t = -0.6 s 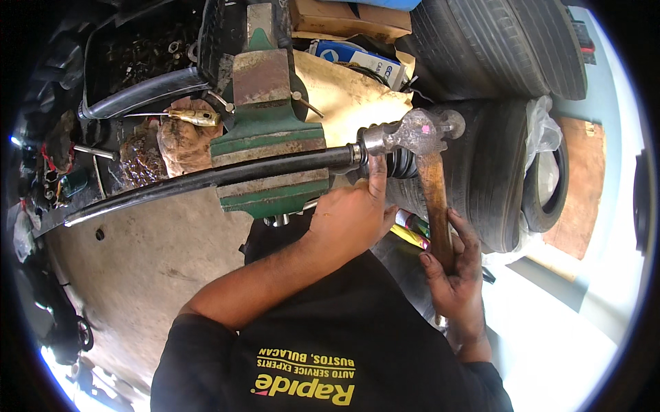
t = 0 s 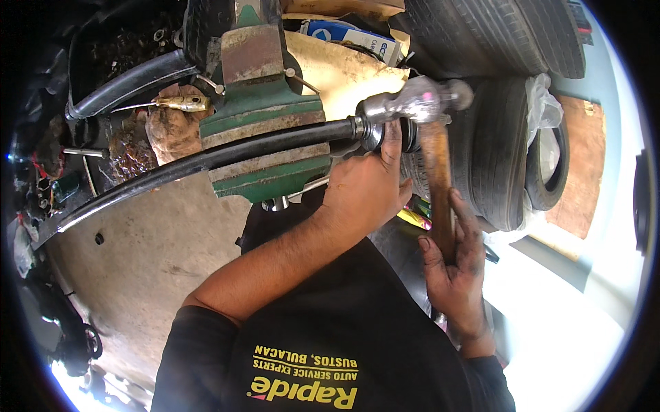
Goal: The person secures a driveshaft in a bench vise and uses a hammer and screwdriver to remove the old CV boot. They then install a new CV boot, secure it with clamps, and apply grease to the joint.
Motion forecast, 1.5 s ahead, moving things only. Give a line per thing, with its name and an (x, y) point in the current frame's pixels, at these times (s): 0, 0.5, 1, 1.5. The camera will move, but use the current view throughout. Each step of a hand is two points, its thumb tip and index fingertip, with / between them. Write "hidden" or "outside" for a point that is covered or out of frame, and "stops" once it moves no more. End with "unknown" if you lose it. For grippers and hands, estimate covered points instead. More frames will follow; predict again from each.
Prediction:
ball-peen hammer with wooden handle: (434, 152) (446, 148) (421, 149) (421, 144)
left hand: (403, 187)/(377, 119) (400, 183)/(379, 108) (398, 185)/(376, 104) (398, 182)/(379, 101)
right hand: (420, 243)/(448, 195) (423, 245)/(456, 198) (437, 241)/(459, 195) (445, 236)/(466, 190)

